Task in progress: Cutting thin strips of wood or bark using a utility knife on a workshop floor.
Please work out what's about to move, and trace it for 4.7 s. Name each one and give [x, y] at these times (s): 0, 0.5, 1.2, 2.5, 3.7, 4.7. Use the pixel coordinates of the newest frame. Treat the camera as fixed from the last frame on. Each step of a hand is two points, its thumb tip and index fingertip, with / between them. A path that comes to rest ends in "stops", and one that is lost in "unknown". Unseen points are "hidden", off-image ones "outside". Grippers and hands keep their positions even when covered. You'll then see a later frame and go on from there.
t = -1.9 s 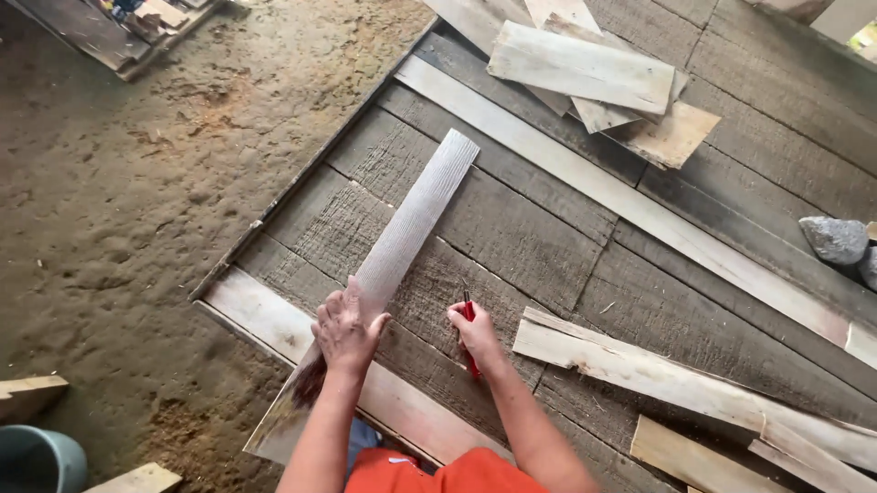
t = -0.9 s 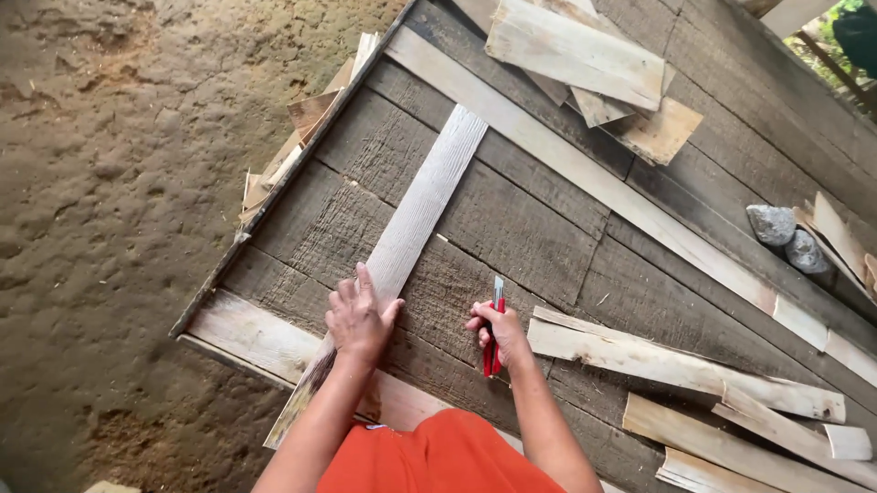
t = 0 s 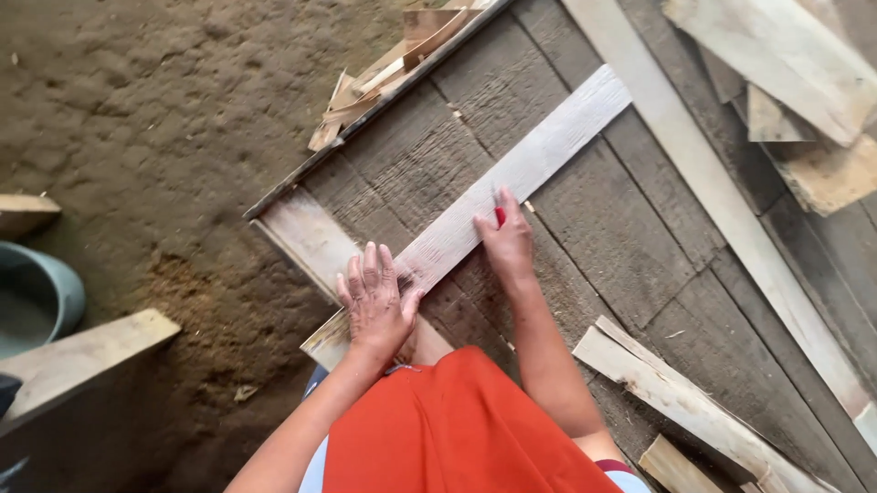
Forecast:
red utility knife: [500, 215] [504, 209] [441, 295] [414, 281] [440, 301] [414, 279]
left hand: [422, 297]/[383, 249] [422, 299]/[388, 259] [415, 308]/[403, 271] [410, 307]/[411, 280] [417, 306]/[405, 274] [413, 306]/[412, 281]
right hand: [478, 222]/[506, 190] [488, 214]/[511, 182] [422, 301]/[436, 290] [418, 289]/[427, 290] [442, 310]/[450, 310] [417, 291]/[430, 290]

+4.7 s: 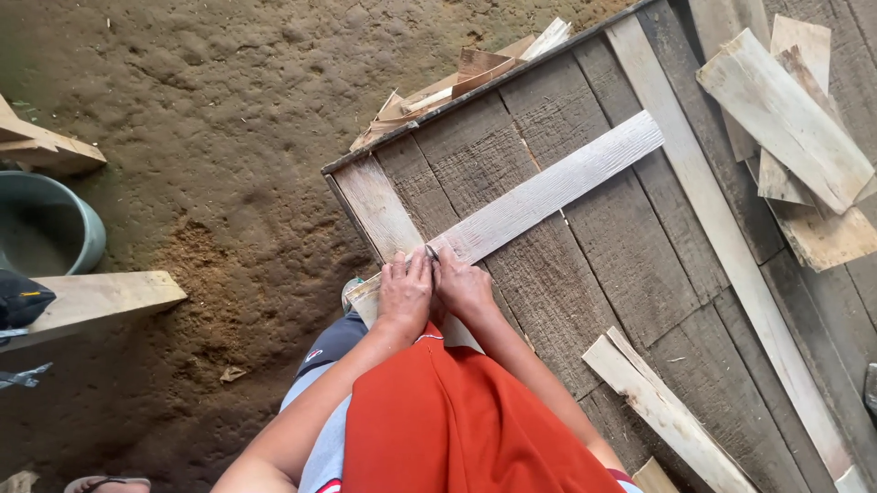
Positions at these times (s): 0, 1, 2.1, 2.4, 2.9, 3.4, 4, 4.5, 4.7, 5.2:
pale straight wood strip: [540, 196] [544, 197] [547, 186] [549, 188] [549, 185] [551, 186] [547, 170] stops
red utility knife: [434, 256] [434, 255] [473, 287] [447, 251] [441, 242] [437, 244] [454, 260] [464, 239] [443, 232] [431, 231]
left hand: [424, 283]/[428, 259] [422, 282]/[426, 257] [422, 279]/[429, 249] [434, 280]/[431, 249] [427, 277]/[432, 248] [427, 275]/[433, 249] [423, 263]/[426, 233] stops
right hand: [436, 267]/[446, 270] [438, 265]/[448, 266] [475, 298]/[482, 303] [449, 257]/[457, 261] [443, 253]/[454, 258] [440, 253]/[450, 255] [462, 271]/[467, 272] [468, 252]/[474, 255] [445, 241]/[453, 244] [435, 239]/[443, 240]

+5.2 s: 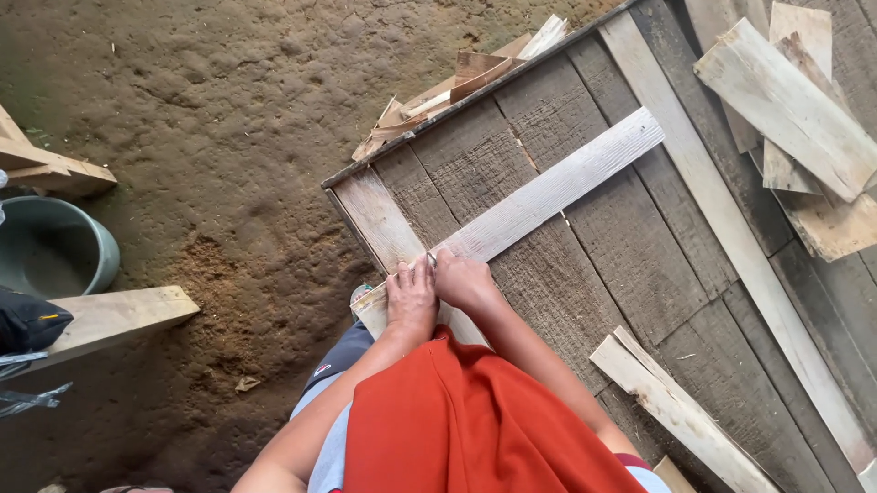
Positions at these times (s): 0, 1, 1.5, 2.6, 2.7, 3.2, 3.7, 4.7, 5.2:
pale straight wood strip: [541, 196] [536, 197] [531, 202] [677, 190] [698, 193] [760, 181] [495, 94] [465, 70] [500, 93]
red utility knife: [433, 260] [470, 303] [469, 286] stops
small dark-stained wood piece: hidden hidden hidden hidden hidden [521, 205] [503, 194] [472, 175] [557, 186]
left hand: [427, 289]/[429, 265] [419, 296]/[420, 265] [425, 272]/[419, 260] [455, 257]/[438, 267] [459, 250]/[437, 255] [495, 193]/[499, 181] [465, 179]/[475, 171] [412, 152]/[417, 132] [434, 144]/[480, 165]
right hand: [437, 268]/[446, 269] [470, 314]/[478, 319] [480, 252]/[491, 259] [502, 244]/[506, 243] [500, 227]/[508, 231] [550, 237]/[558, 233] [488, 233]/[511, 207] [451, 206]/[501, 171] [508, 206]/[513, 205]

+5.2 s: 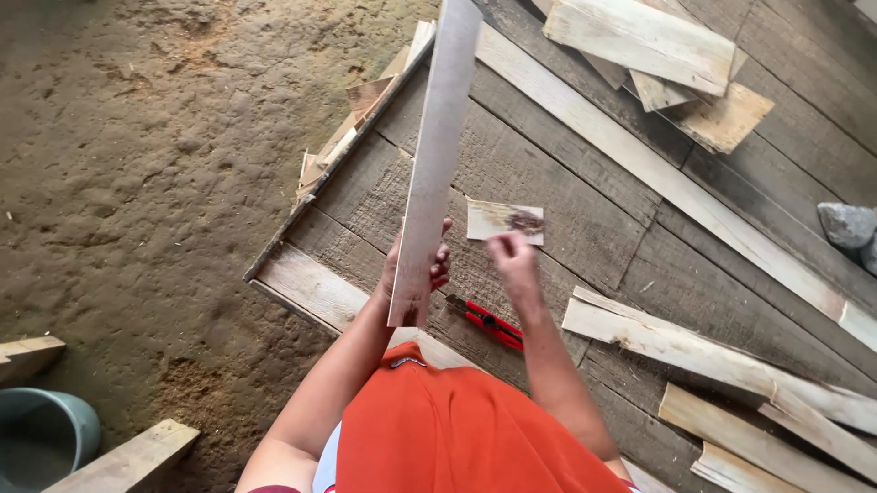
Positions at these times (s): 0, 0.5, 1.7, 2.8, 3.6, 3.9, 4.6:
pale straight wood strip: [436, 157] [450, 148] [447, 147] [464, 182] [487, 185] [480, 178] [424, 179]
left hand: [400, 220]/[446, 220] [436, 240]/[437, 214] [463, 246]/[455, 217] [447, 276]/[461, 254] [499, 295]/[488, 251] [471, 280]/[469, 242] [402, 304]/[393, 264]
right hand: [484, 243]/[489, 240] [450, 277]/[454, 257] [479, 267]/[471, 244] [451, 273]/[461, 247] [475, 263]/[468, 249] [473, 268]/[470, 244] [412, 239]/[434, 215]

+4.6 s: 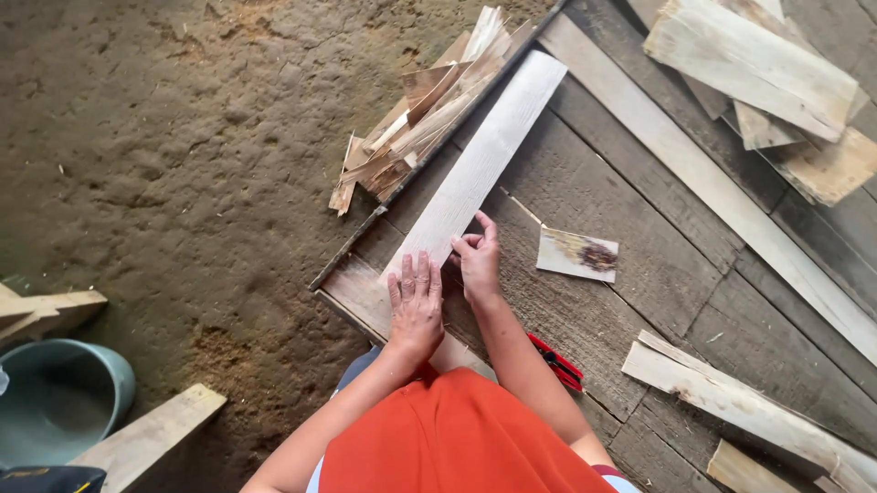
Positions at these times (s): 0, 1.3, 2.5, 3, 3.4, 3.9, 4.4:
pale straight wood strip: [474, 174] [466, 175] [467, 166] [478, 167] [489, 162] [529, 173] [529, 173]
red utility knife: [552, 360] [552, 360] [552, 360] [552, 360] [552, 360] [552, 360] [567, 342]
small dark-stained wood piece: [577, 255] [577, 255] [577, 255] [577, 255] [577, 255] [606, 284] [693, 323]
left hand: [438, 305]/[434, 265] [420, 290]/[426, 257] [442, 298]/[432, 254] [436, 282]/[432, 244] [434, 265]/[428, 233] [528, 359]/[541, 327] [515, 338]/[521, 326]
right hand: [454, 238]/[480, 214] [457, 238]/[470, 222] [433, 253]/[473, 195] [440, 253]/[469, 207] [528, 276]/[529, 257] [562, 287]/[576, 244] [609, 299]/[619, 282]

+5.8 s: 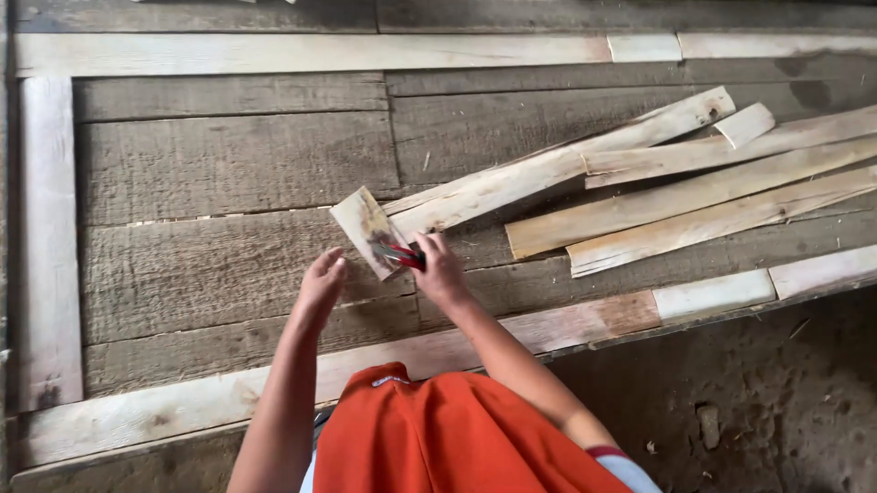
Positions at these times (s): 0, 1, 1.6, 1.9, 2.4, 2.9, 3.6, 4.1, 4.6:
red utility knife: [404, 256] [494, 188] [546, 209] [538, 201] [591, 196] [688, 239] outside outside outside
small dark-stained wood piece: [371, 233] [467, 175] [525, 190] [514, 183] [572, 163] [669, 208] outside outside outside
long split wood strip with knots: [555, 167] [534, 145] [524, 167] [484, 128] [550, 184] [609, 218] [803, 221] outside [871, 225]
left hand: [342, 261]/[341, 252] [418, 215]/[403, 186] [421, 193]/[419, 191] [374, 191]/[369, 212] [420, 204]/[405, 218] [523, 220]/[503, 234] [695, 218]/[668, 238] [796, 223]/[765, 241] [792, 204]/[765, 211]
right hand: [411, 264]/[411, 234] [464, 207]/[468, 211] [510, 217]/[516, 221] [499, 210]/[507, 213] [555, 198]/[559, 205] [637, 237]/[644, 244] [848, 285]/[849, 293] outside [864, 218]/[859, 222]

